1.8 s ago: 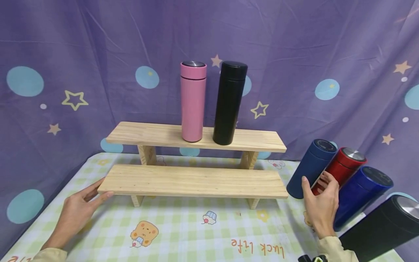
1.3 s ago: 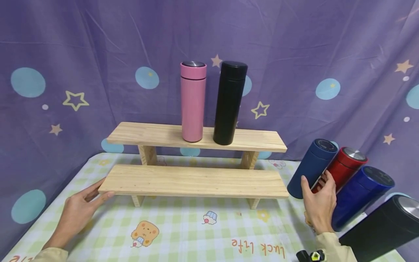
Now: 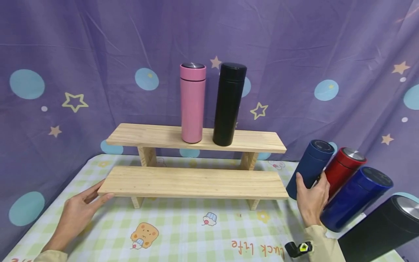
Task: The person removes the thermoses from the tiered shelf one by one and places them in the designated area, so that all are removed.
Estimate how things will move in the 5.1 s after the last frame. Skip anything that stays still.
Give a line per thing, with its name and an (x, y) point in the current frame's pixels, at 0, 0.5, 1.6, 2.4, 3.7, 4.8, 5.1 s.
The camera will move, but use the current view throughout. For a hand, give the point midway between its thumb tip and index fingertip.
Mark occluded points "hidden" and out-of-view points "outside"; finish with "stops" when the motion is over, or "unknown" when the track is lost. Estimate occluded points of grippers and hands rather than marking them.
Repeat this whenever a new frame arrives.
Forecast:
matte navy thermos: (310, 169) (311, 169) (313, 168) (317, 161) (312, 147) (295, 132) (294, 127)
right hand: (306, 172) (307, 172) (307, 170) (310, 165) (303, 151) (287, 136) (285, 131)

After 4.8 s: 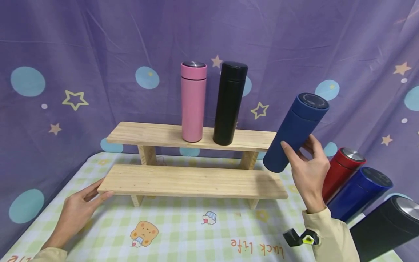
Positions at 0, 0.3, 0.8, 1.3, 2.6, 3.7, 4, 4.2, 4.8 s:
matte navy thermos: (296, 132) (294, 127) (287, 120) (279, 114) (267, 108) stops
right hand: (288, 136) (285, 131) (278, 124) (271, 118) (261, 109) (265, 119) (266, 132) (267, 141) (276, 169)

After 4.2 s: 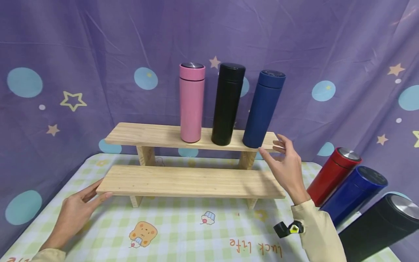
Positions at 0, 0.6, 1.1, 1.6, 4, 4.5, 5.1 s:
right hand: (264, 141) (274, 168) (284, 185) (296, 203) unknown

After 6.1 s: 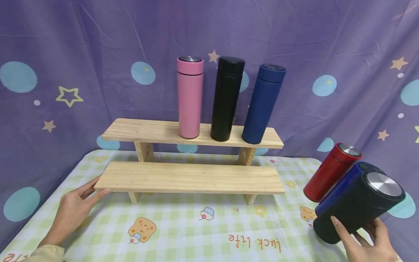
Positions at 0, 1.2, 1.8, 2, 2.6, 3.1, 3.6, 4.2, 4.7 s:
black thermos with silver lid: (358, 207) (321, 189) (302, 180) (295, 177) (272, 171) (256, 166) (240, 163) (223, 159) (210, 157)
right hand: (348, 213) (308, 198) (290, 191) (283, 188) (261, 180) (246, 175) (229, 171) (214, 166) (201, 164)

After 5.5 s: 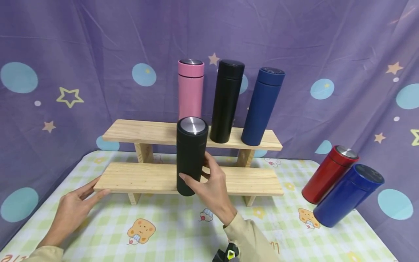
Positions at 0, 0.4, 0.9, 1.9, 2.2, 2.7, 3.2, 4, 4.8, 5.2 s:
right hand: (184, 163) (182, 160) (182, 158) (185, 159) (193, 164) (212, 173) (230, 178) (262, 189) (296, 207) (313, 210)

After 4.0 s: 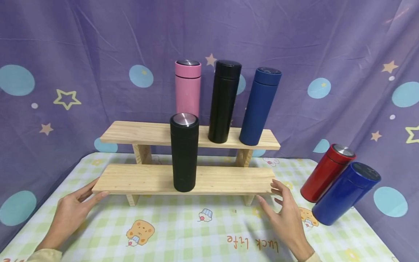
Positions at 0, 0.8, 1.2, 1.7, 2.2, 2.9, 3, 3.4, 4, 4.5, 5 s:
right hand: (261, 189) (294, 206) (312, 209) (334, 209) (340, 205) (340, 199) (339, 198) (339, 197) (338, 198) (337, 197) (334, 194)

